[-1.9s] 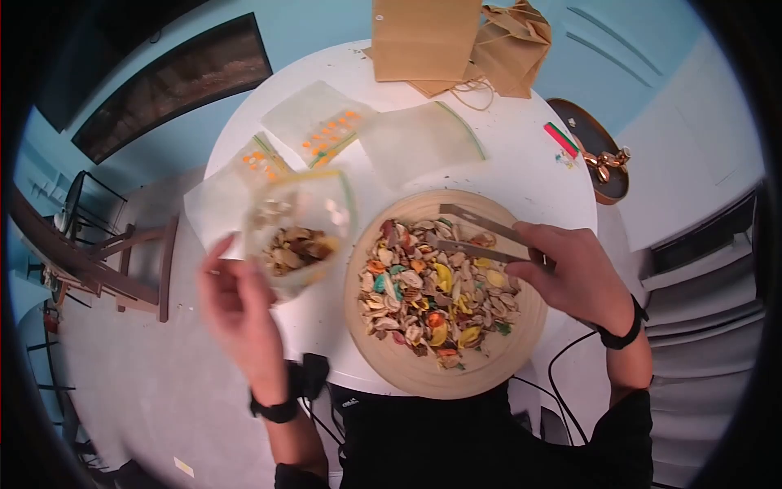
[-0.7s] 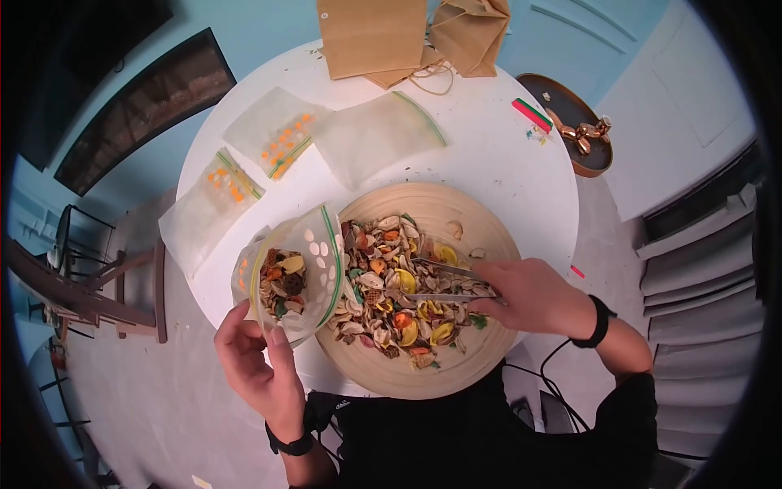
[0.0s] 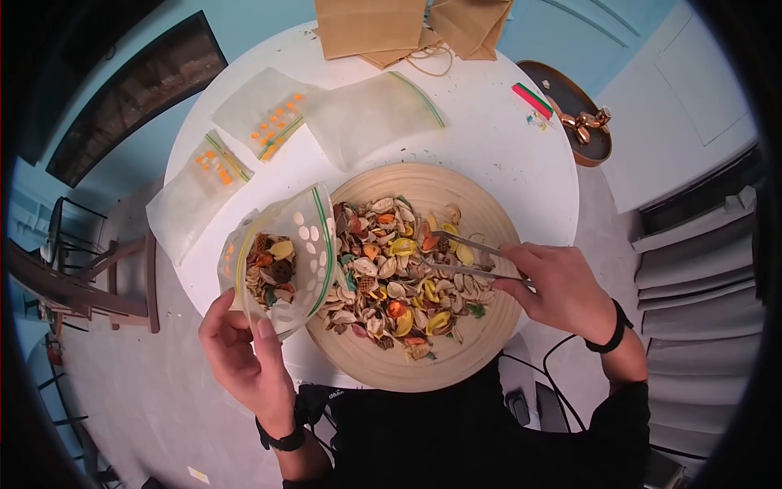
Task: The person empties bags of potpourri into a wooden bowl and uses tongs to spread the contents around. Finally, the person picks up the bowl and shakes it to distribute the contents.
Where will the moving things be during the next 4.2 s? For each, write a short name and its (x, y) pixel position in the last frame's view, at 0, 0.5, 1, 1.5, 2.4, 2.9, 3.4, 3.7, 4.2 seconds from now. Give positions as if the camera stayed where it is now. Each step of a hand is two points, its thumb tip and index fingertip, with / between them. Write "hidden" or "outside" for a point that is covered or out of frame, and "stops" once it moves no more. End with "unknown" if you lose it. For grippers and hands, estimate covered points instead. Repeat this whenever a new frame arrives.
metal tongs: (477, 259) (473, 327) (458, 344) (499, 310) (512, 313) (518, 274) (510, 263) (505, 256) (506, 253)
right hand: (499, 286)/(505, 256) (514, 338)/(495, 302) (498, 357)/(480, 326) (532, 333)/(526, 287) (542, 332)/(532, 291) (539, 297)/(538, 259) (533, 286)/(534, 254) (529, 276)/(531, 251) (532, 271)/(534, 248)

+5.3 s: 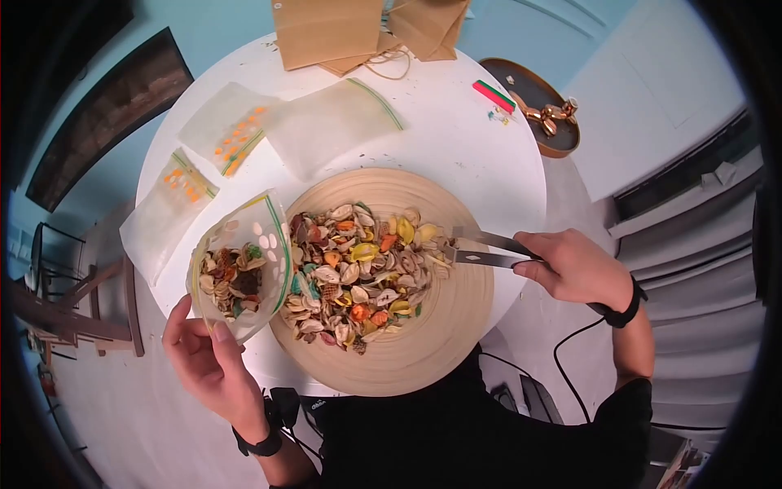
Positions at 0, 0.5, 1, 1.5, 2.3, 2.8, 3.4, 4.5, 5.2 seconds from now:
clear zip bag with orange dots: (241, 265) (244, 268) (242, 268) (239, 269) (242, 270) (244, 269) (244, 269) (241, 274) (161, 247)
metal tongs: (495, 249) (440, 269) (421, 279) (426, 247) (461, 300) (455, 283) (462, 268) (430, 253) (398, 320)
left hand: (217, 321)/(186, 295) (215, 327)/(185, 300) (218, 328)/(187, 300) (227, 324)/(192, 297) (228, 325)/(193, 300) (220, 327)/(188, 300) (217, 328)/(187, 301) (235, 328)/(201, 298) (109, 284)/(95, 257)
right hand: (520, 269)/(521, 246) (460, 282)/(480, 283) (447, 299)/(453, 276) (461, 273)/(461, 246) (483, 321)/(480, 280) (489, 308)/(483, 268) (486, 296)/(490, 260) (473, 281)/(467, 243) (444, 336)/(427, 300)

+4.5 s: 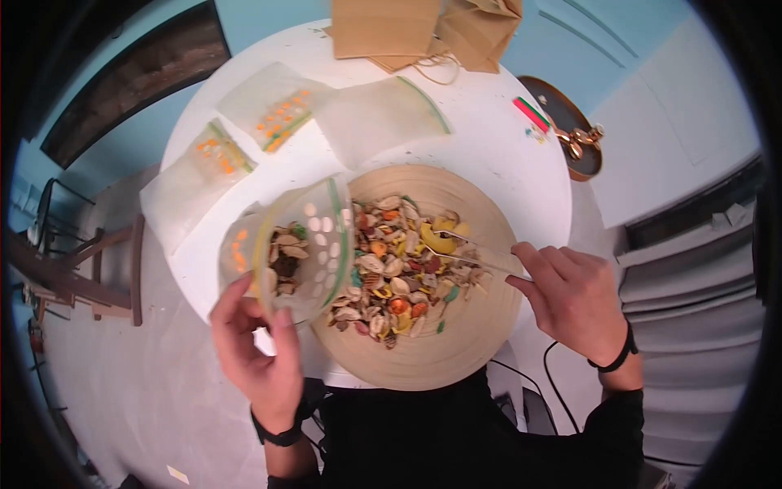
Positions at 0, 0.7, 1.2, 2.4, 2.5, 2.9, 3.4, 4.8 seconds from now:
clear zip bag with orange dots: (291, 252) (213, 210) (291, 248) (299, 245) (302, 246) (304, 257) (306, 259) (289, 248)
metal tongs: (481, 254) (441, 316) (463, 281) (480, 299) (480, 300) (474, 293) (481, 285) (423, 307)
left hand: (275, 308)/(243, 272) (142, 243)/(127, 210) (262, 303)/(230, 266) (264, 284)/(237, 247) (274, 294)/(242, 255) (297, 322)/(250, 287) (307, 326)/(261, 287) (265, 302)/(224, 267)
right hand: (516, 284)/(519, 248) (481, 335)/(473, 299) (485, 311)/(490, 274) (482, 321)/(498, 285) (481, 320)/(496, 286) (479, 318)/(489, 290) (493, 313)/(502, 281) (458, 331)/(455, 300)

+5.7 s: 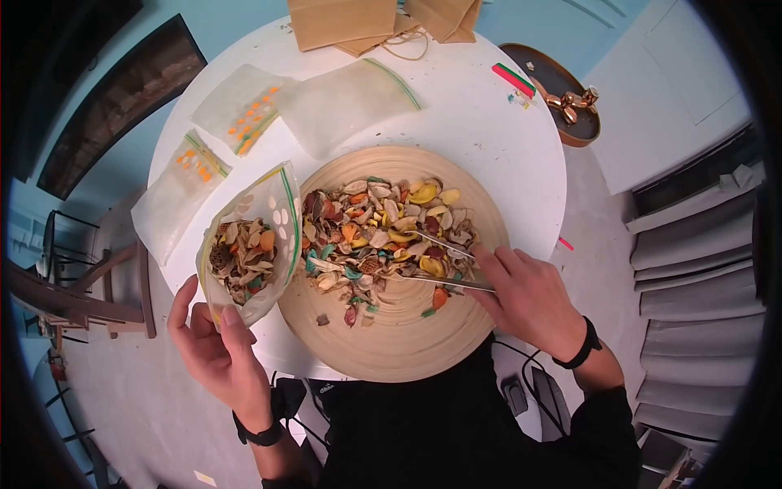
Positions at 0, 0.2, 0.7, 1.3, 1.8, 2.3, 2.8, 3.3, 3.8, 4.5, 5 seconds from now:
clear zip bag with orange dots: (250, 246) (250, 245) (253, 246) (251, 248) (250, 251) (252, 251) (253, 251) (254, 249) (251, 253) (208, 230) (247, 241)
metal tongs: (452, 264) (455, 265) (447, 267) (450, 268) (455, 266) (466, 288) (438, 278) (440, 281) (411, 241) (468, 311) (461, 269)
left hand: (225, 306)/(189, 277) (224, 307)/(188, 278) (229, 307)/(192, 279) (230, 313)/(193, 283) (234, 317)/(193, 287) (232, 315)/(194, 283) (230, 315)/(192, 286) (233, 314)/(194, 284) (250, 315)/(206, 282) (163, 289)/(136, 267) (217, 302)/(181, 271)
right hand: (473, 293)/(479, 253) (475, 295)/(482, 251) (468, 293)/(473, 258) (471, 292)/(477, 258) (479, 295)/(486, 256) (481, 321)/(493, 290) (453, 307)/(465, 274) (464, 310)/(471, 283) (449, 277)/(455, 241) (499, 338)/(498, 297) (486, 297)/(494, 261)

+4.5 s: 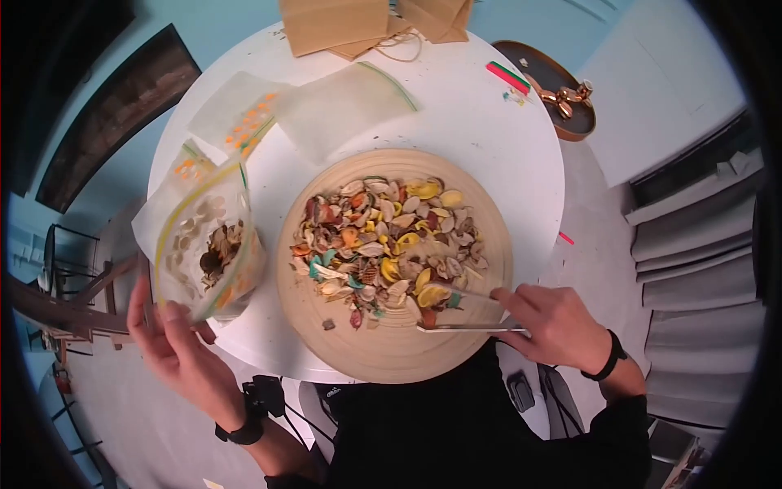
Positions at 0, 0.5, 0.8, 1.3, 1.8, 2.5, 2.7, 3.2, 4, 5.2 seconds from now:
clear zip bag with orange dots: (210, 241) (250, 250) (253, 251) (248, 256) (251, 256) (253, 257) (253, 259) (246, 263) (253, 252) (253, 254)
metal tongs: (472, 311) (463, 269) (521, 250) (502, 216) (444, 264) (455, 250) (457, 236) (349, 245) (473, 264) (476, 265)
left hand: (168, 301)/(139, 280) (223, 312)/(185, 283) (229, 314)/(188, 286) (226, 320)/(186, 291) (229, 316)/(189, 289) (235, 319)/(195, 287) (240, 319)/(201, 288) (245, 320)/(203, 287) (228, 309)/(196, 280) (232, 314)/(195, 284)
right hand: (503, 336)/(500, 295) (489, 296)/(495, 260) (537, 279)/(546, 262) (520, 247)/(527, 233) (470, 287)/(476, 263) (483, 275)/(485, 252) (488, 264)/(492, 237) (380, 288)/(375, 234) (495, 291)/(500, 253) (496, 285)/(500, 262)

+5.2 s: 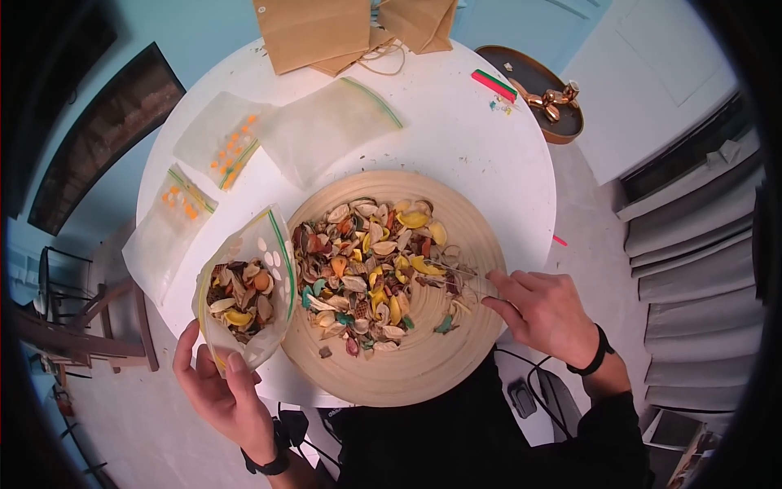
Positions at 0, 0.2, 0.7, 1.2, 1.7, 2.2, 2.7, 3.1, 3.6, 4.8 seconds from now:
clear zip bag with orange dots: (244, 290) (246, 290) (234, 291) (182, 276) (194, 315) (186, 289) (195, 280) (179, 288) (181, 297) (193, 302)
metal tongs: (470, 286) (458, 284) (403, 273) (493, 257) (524, 236) (527, 231) (524, 233) (522, 231) stops
left hand: (228, 351)/(189, 322) (231, 352)/(193, 321) (220, 347)/(185, 316) (123, 309)/(119, 283) (194, 348)/(141, 302) (120, 265)/(117, 265) (168, 270)/(157, 260) (157, 355)/(152, 341) (167, 344)/(158, 331) (181, 348)/(182, 341)
right hand: (491, 305)/(495, 282) (480, 305)/(481, 277) (440, 316)/(435, 269) (504, 291)/(512, 256) (523, 273)/(508, 249) (527, 265)/(509, 241) (524, 270)/(507, 244) (515, 270)/(506, 239) (508, 269)/(503, 241) (507, 266)/(500, 243)

